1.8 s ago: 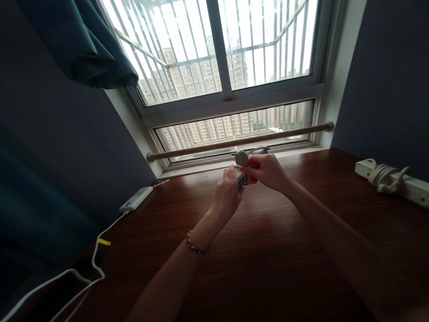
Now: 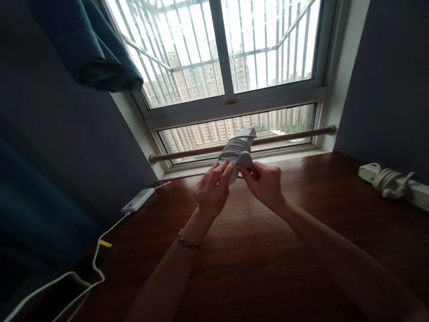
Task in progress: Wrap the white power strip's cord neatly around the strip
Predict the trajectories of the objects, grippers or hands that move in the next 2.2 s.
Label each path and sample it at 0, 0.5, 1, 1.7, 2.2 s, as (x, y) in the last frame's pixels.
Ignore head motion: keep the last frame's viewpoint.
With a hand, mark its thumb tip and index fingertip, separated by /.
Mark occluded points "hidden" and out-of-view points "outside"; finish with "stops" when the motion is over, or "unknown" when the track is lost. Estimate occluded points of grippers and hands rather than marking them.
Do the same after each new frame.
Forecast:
left hand: (225, 175)/(232, 165) (224, 175)/(226, 164) (222, 178)/(231, 168) (227, 176)/(231, 164) (231, 173)/(219, 165)
right hand: (239, 169)/(249, 179) (237, 173)/(247, 169) (241, 172)/(248, 149) (241, 168)/(256, 149) (269, 149)/(276, 146)

